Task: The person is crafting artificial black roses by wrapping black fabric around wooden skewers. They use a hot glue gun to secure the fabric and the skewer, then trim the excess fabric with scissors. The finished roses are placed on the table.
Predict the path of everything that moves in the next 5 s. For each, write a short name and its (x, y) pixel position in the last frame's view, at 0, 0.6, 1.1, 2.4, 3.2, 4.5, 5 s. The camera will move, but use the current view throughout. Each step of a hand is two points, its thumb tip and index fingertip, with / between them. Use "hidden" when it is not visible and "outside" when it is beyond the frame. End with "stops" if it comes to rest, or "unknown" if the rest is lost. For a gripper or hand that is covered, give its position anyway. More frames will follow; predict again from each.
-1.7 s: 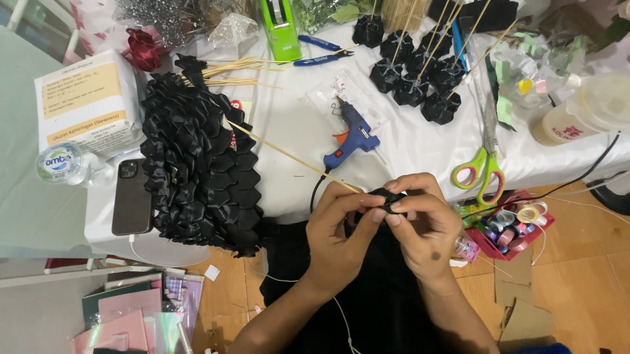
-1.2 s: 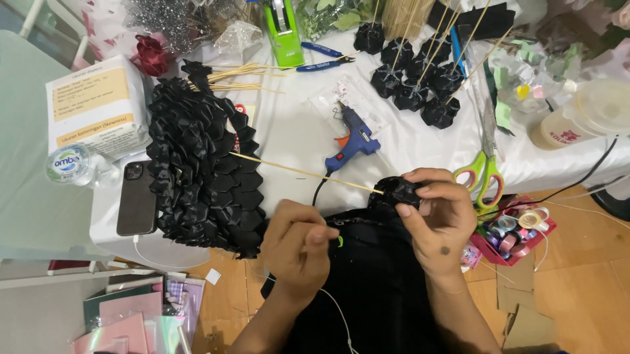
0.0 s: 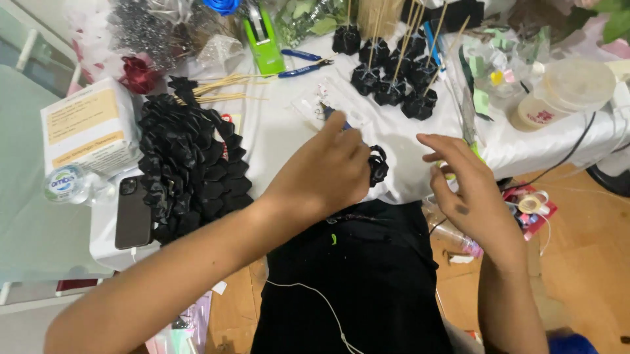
black fabric rose on a wooden skewer: (376, 166) (400, 161) hidden hidden (407, 131) (479, 131) (452, 150)
left hand: (354, 156)/(347, 171) (409, 129)/(403, 125) (464, 131)/(446, 131) (423, 139)/(440, 129) (403, 131)/(432, 126) (462, 196)/(472, 191) (441, 230)/(460, 215)
right hand: (437, 169)/(417, 138) (376, 196)/(380, 166) (404, 185)/(417, 156) (408, 184)/(426, 164) (418, 163)/(420, 154) (433, 210)/(475, 134) (493, 187)/(508, 138)

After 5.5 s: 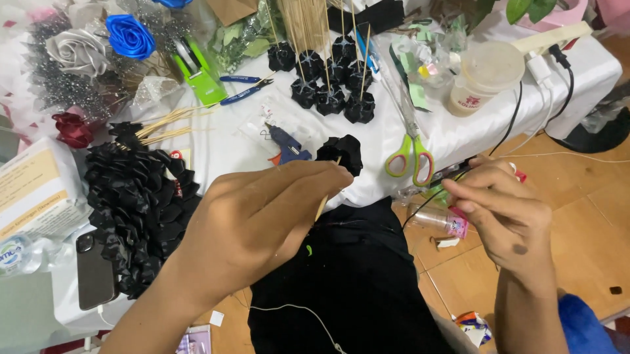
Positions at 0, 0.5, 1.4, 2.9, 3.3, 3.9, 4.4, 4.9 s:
black fabric rose on a wooden skewer: (340, 155) (350, 162) (357, 162) hidden hidden hidden hidden (315, 165)
left hand: (323, 195)/(338, 180) (332, 193)/(340, 177) (344, 192)/(350, 177) (360, 134)/(384, 114) (354, 140)/(381, 117) (369, 122)/(355, 131) (360, 132)/(364, 137) (245, 122)/(250, 115)
right hand: (457, 204)/(448, 184) (457, 194)/(440, 204) (441, 192)/(429, 158) (354, 188)/(368, 163) (352, 191)/(369, 163) (350, 191)/(361, 159) (349, 190)/(362, 163) (391, 203)/(400, 124)

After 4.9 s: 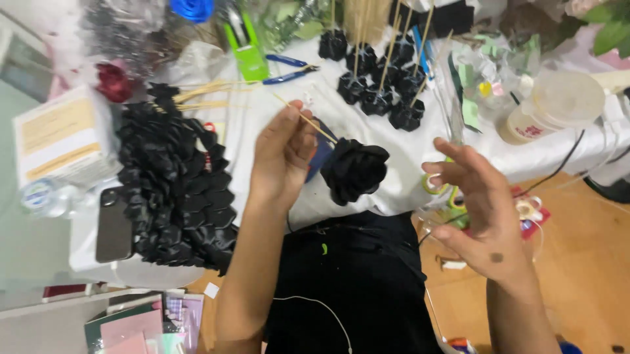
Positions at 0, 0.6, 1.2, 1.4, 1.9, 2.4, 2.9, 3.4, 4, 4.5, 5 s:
black fabric rose on a wooden skewer: (354, 170) (335, 203) (402, 177) (414, 164) hidden hidden hidden hidden hidden hidden (422, 148)
left hand: (294, 114)/(298, 106) (289, 147)/(297, 135) (368, 127)/(369, 108) (427, 139)/(436, 122) (417, 141)/(439, 117) (417, 133)/(425, 126) (410, 144)/(426, 131) (399, 151)/(433, 130) (418, 144)/(425, 140) (404, 152)/(425, 135) (422, 210)/(435, 201)
right hand: (436, 231)/(467, 151) (356, 215)/(336, 170) (464, 186)/(472, 154) (406, 199)/(414, 169) (387, 186)/(403, 164) (382, 191)/(397, 167) (383, 193)/(401, 162) (389, 192)/(402, 169) (386, 194)/(406, 167) (390, 192)/(403, 168) (433, 162)/(432, 139)

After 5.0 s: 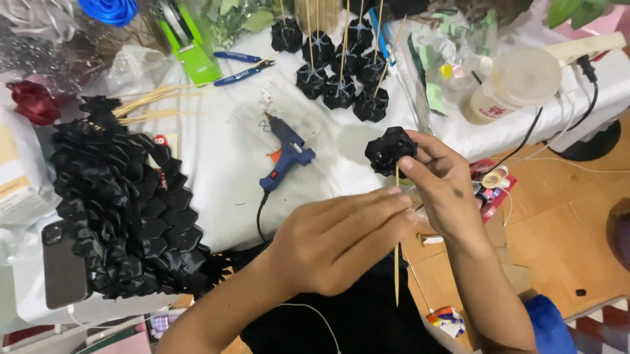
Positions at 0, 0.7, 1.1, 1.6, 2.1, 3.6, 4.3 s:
black fabric rose on a wooden skewer: (391, 151) (353, 224) (350, 307) (357, 315) (360, 293) (361, 140) (360, 144)
left hand: (396, 234)/(409, 218) (342, 247)/(349, 257) (329, 282)/(348, 270) (329, 276)/(347, 273) (316, 267)/(346, 243) (391, 195)/(385, 142) (392, 195)/(378, 141)
right hand: (405, 160)/(401, 134) (357, 247)/(371, 240) (312, 351)/(308, 262) (312, 337)/(317, 302) (315, 325)/(322, 279) (383, 130)/(375, 126) (372, 136)/(377, 132)

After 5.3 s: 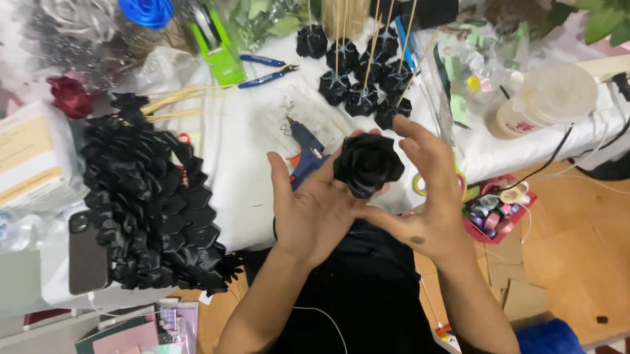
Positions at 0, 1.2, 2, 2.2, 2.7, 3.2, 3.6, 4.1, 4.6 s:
black fabric rose on a wooden skewer: (367, 164) (392, 164) (379, 180) (377, 186) (373, 188) (375, 184) (388, 191) (394, 195) (389, 188)
left hand: (270, 155)/(363, 133) (413, 201)/(410, 158) (380, 187)/(386, 178) (384, 194)/(385, 192) (376, 186)/(336, 203) (381, 180)/(382, 176) (394, 194)/(389, 172) (399, 195)/(393, 167) (374, 179)/(380, 159)
right hand: (355, 211)/(408, 140) (413, 156)/(422, 115) (421, 207)/(413, 189) (411, 219)/(400, 199) (427, 218)/(408, 201) (436, 210)/(408, 199) (403, 200)/(404, 168) (418, 220)/(411, 207) (417, 210)/(406, 200)

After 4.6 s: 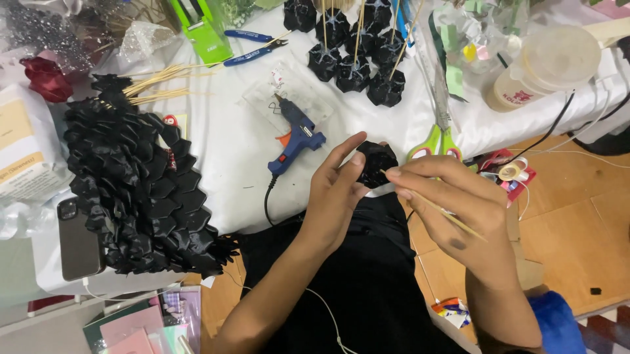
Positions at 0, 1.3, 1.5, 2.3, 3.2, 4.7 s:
black fabric rose on a wooden skewer: (375, 163) (362, 215) (343, 208) (349, 215) (340, 244) (347, 261)
left hand: (361, 155)/(368, 134) (301, 206)/(377, 209) (289, 203)/(361, 213) (323, 228)/(353, 224) (331, 261)/(332, 208) (331, 276)/(337, 233)
right hand: (403, 183)/(390, 174) (370, 157)/(348, 169) (364, 159)/(342, 179) (365, 200)/(358, 211) (340, 228)/(331, 220) (347, 244)/(346, 234)

